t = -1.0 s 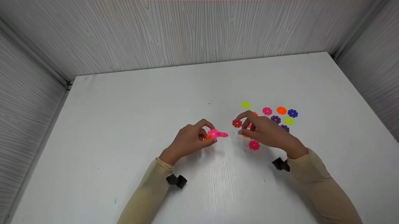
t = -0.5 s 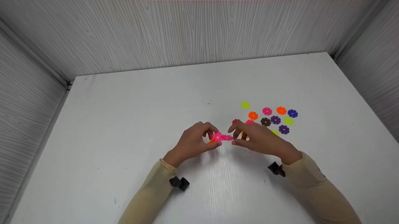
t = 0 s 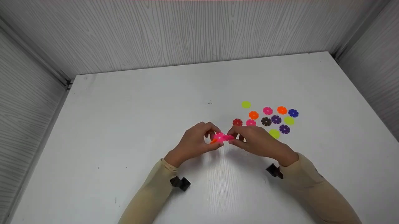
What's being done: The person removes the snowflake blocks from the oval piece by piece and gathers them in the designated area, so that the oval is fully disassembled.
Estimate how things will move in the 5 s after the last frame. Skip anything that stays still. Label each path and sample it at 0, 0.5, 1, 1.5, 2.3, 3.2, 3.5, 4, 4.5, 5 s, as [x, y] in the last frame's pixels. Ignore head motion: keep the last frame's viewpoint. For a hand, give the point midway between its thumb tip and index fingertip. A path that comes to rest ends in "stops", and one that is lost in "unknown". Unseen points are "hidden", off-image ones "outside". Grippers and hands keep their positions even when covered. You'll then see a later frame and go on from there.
pink snowflake block: [229, 138] [236, 131] [266, 119] [273, 127] [269, 142] [267, 144] stops
pink snowflake block: [219, 137] [218, 137] [205, 126] [205, 127] [207, 129] [208, 131] [210, 131] [219, 135] [226, 139] [230, 141]
orange snowflake block: [214, 141] [212, 140] [200, 129] [200, 131] [201, 132] [202, 134] [204, 133] [210, 134] [218, 137] [221, 139]
left hand: [218, 136] [214, 134] [203, 124] [204, 126] [204, 128] [206, 131] [208, 130] [209, 134] [216, 137] [219, 139]
right hand: [227, 139] [236, 131] [264, 117] [272, 124] [266, 136] [262, 133] [253, 130] [243, 132] [234, 136] [227, 140]

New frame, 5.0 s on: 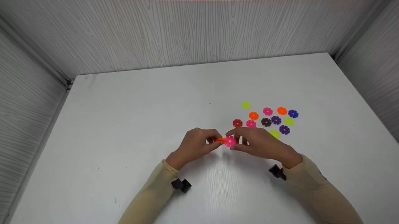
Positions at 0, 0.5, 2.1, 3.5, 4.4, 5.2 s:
pink snowflake block: [230, 141] [232, 143] [287, 128] [280, 140] [280, 147] [281, 148]
orange snowflake block: [221, 140] [223, 141] hidden [222, 113] [224, 122] [224, 125]
right hand: [227, 140] [227, 142] [279, 129] [276, 141] [276, 146] [276, 147]

